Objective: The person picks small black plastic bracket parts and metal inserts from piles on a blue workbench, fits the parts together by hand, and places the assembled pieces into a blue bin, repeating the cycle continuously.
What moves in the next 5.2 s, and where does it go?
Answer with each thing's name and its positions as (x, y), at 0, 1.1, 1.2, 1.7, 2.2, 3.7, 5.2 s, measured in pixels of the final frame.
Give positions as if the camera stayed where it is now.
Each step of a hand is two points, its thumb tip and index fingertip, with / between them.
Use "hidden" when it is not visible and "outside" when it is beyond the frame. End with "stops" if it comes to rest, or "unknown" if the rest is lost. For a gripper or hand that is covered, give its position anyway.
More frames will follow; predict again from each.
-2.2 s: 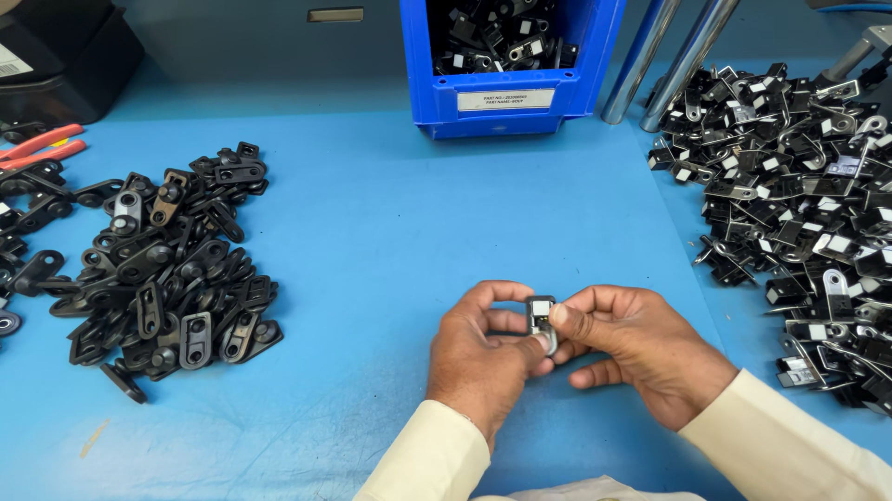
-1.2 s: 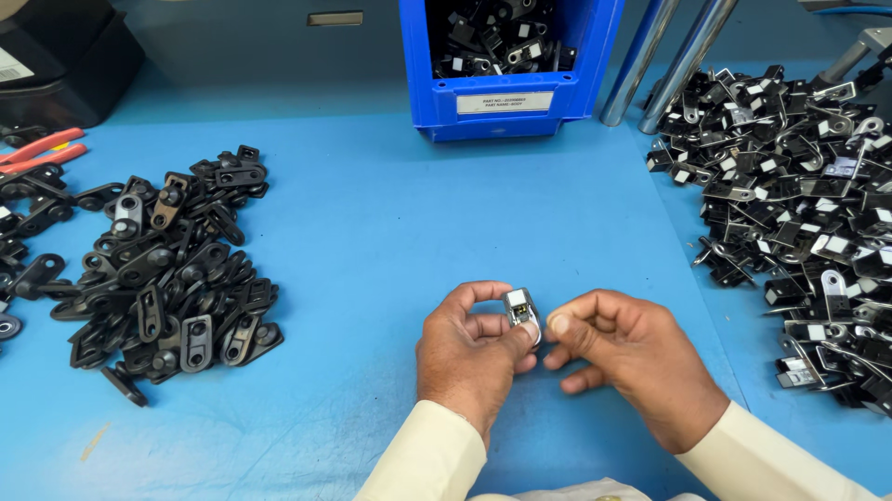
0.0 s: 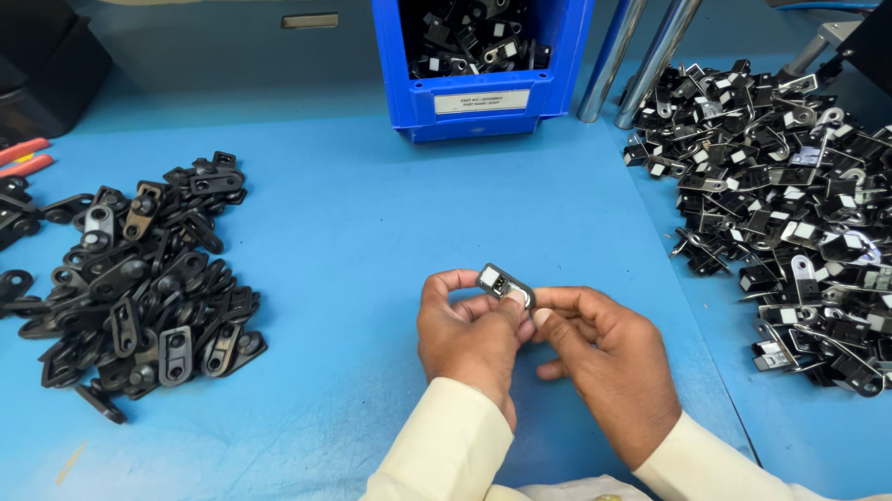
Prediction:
black bracket with metal insert assembly: (506, 288) (524, 288) (532, 291) (533, 300) (512, 305) hidden hidden
black plastic bracket: hidden hidden hidden hidden hidden (228, 215) (485, 344)
left hand: (516, 292)/(483, 279) (522, 281)/(513, 281) (528, 282)/(520, 284) (545, 315)/(519, 281) (503, 326)/(499, 294) (221, 217)/(213, 198) (468, 330)/(470, 332)
right hand: (540, 319)/(528, 313) (558, 292)/(546, 305) (552, 290)/(542, 307) (560, 292)/(547, 294) (543, 299)/(533, 299) (675, 302)/(663, 288) (609, 286)/(629, 253)

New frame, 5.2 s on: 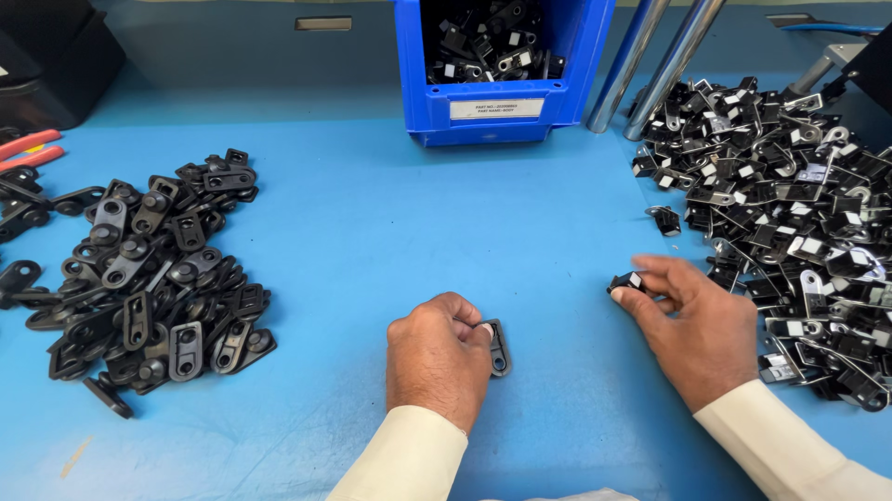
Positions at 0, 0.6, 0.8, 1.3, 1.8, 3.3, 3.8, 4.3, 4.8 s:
black plastic bracket: (496, 348) (546, 338) (556, 346) (547, 336) (557, 347) (561, 334) (544, 328) (545, 320) (533, 308)
metal insert with black and white switch: (626, 284) (582, 314) (571, 325) (559, 334) (562, 327) (558, 323) (543, 319) (545, 311) (528, 301)
left hand: (480, 334)/(481, 336) (525, 325)/(512, 311) (535, 328)/(535, 331) (525, 328)/(535, 339) (540, 338)/(540, 335) (566, 344)/(555, 308) (549, 333)/(540, 301) (551, 326)/(533, 299) (539, 317)/(511, 294)
right hand: (619, 294)/(639, 263) (591, 332)/(590, 302) (575, 345)/(579, 313) (561, 352)/(561, 316) (558, 331)/(562, 313) (573, 318)/(570, 336) (574, 334)/(565, 320) (568, 322)/(557, 337) (555, 324)/(547, 339)

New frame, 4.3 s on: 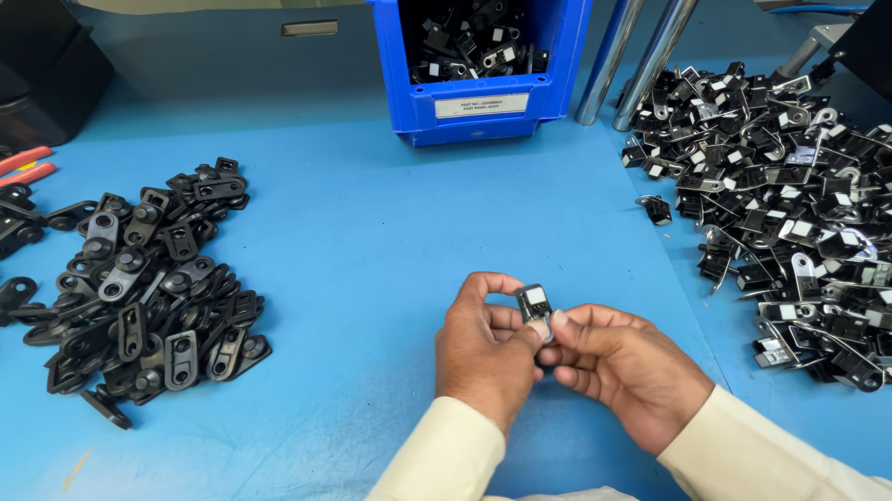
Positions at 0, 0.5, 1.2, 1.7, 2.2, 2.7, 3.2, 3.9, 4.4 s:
black plastic bracket: (537, 315) (524, 303) (529, 306) (532, 297) (543, 296) (528, 290) (550, 309) (527, 321) hidden
metal insert with black and white switch: (537, 305) (519, 296) (522, 309) (527, 301) (544, 298) (536, 288) (549, 310) (530, 315) hidden
metal insert with black and white switch: (655, 210) (655, 210) (655, 210) (655, 210) (655, 210) (655, 210) (655, 210) (655, 210) (641, 226)
left hand: (542, 320)/(524, 293) (530, 311)/(502, 290) (547, 311)/(485, 285) (541, 289)/(520, 282) (526, 286)/(534, 300) (536, 281)/(518, 286) (530, 291)/(537, 311) (518, 337)/(517, 323) (441, 348)/(440, 333)
right hand: (560, 315)/(550, 331) (547, 318)/(540, 333) (561, 302)/(554, 315) (562, 300)/(552, 307) (552, 299)/(551, 309) (562, 305)/(547, 305) (577, 295)/(565, 297) (547, 303)/(541, 310) (527, 141)/(526, 131)

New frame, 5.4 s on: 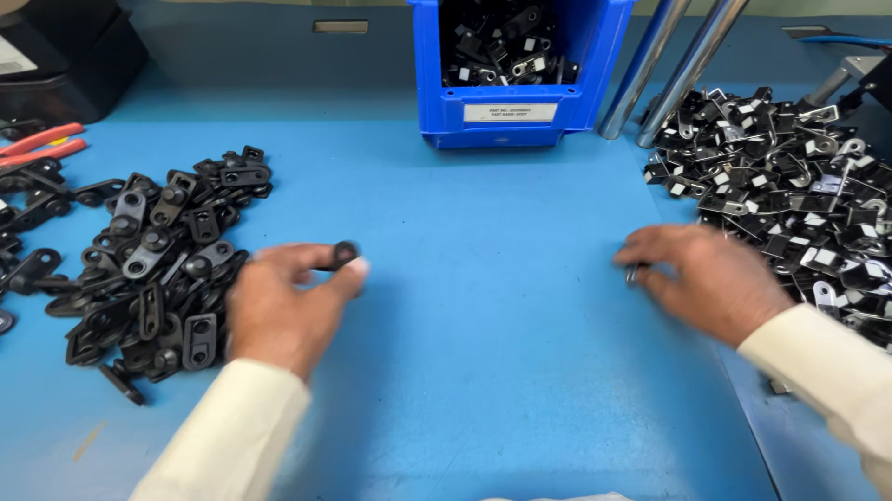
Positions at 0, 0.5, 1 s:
metal insert with black and white switch: (634, 271) (604, 274) (572, 289)
black plastic bracket: (339, 256) (438, 267) (464, 291)
left hand: (357, 266)/(346, 262) (445, 263)/(441, 254) (460, 284)/(447, 291)
right hand: (638, 275)/(625, 250) (601, 299)/(588, 279) (566, 307)/(560, 265)

